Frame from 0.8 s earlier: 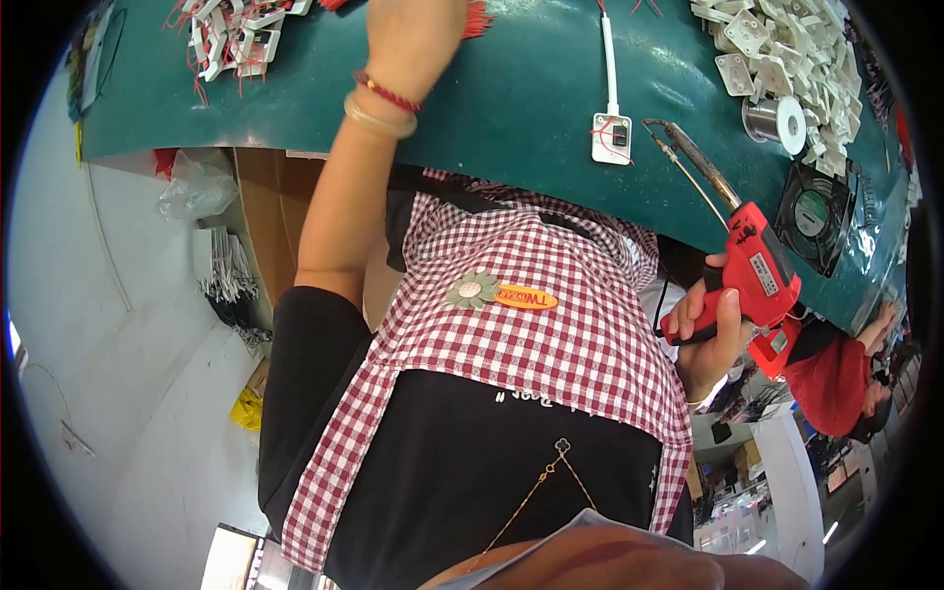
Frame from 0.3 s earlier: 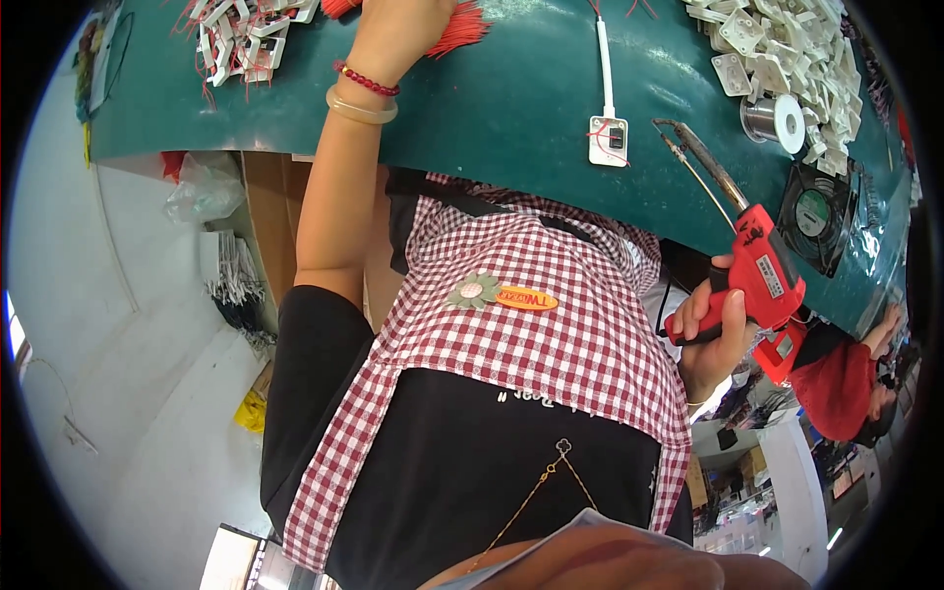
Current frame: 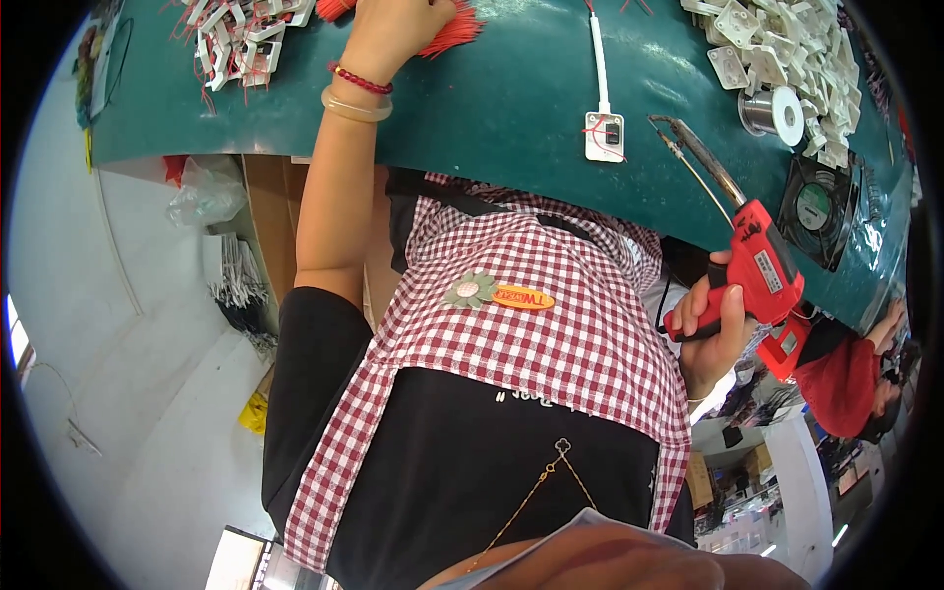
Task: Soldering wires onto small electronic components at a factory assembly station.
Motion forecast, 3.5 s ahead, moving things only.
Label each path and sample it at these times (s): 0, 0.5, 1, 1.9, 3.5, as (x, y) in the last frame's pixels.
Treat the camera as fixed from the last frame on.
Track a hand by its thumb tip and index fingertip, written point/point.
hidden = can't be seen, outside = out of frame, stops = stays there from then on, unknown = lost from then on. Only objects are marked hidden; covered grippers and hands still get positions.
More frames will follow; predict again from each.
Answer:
red soldering gun: (757, 263) (751, 265) (738, 268) (742, 269) (756, 266)
left hand: outside (586, 121)/(591, 113) (599, 137)/(599, 132) stops
right hand: (744, 283)/(720, 249) (736, 291)/(714, 258) (720, 295)/(703, 269) (721, 296)/(706, 276) (737, 289)/(717, 259)

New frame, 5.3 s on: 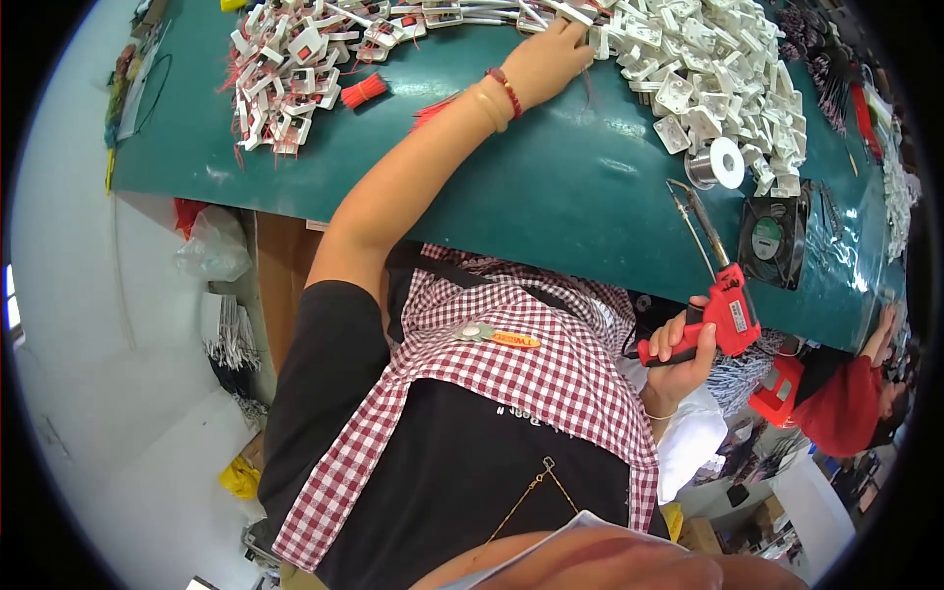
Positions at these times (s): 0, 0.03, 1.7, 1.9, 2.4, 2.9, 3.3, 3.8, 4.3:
red soldering gun: (727, 307) (728, 307) (739, 291) (737, 289) (735, 284) (721, 294) (697, 277) stops
white switch housing with tube and red wires: hidden hidden (539, 165) (539, 174) (548, 174) (563, 178) (572, 184) stops
left hand: (576, 67)/(584, 60) (576, 74)/(584, 67) (568, 65)/(571, 69) (565, 76)/(560, 78) (525, 215)/(540, 210) (556, 180)/(554, 175) (560, 185)/(557, 181) (559, 191)/(558, 187) (559, 192)/(559, 189)
right hand: (718, 323)/(696, 294) (718, 324)/(697, 296) (727, 308)/(707, 279) (725, 306)/(705, 277) (726, 300)/(703, 271) (709, 315)/(686, 286) (683, 299)/(664, 283) stops

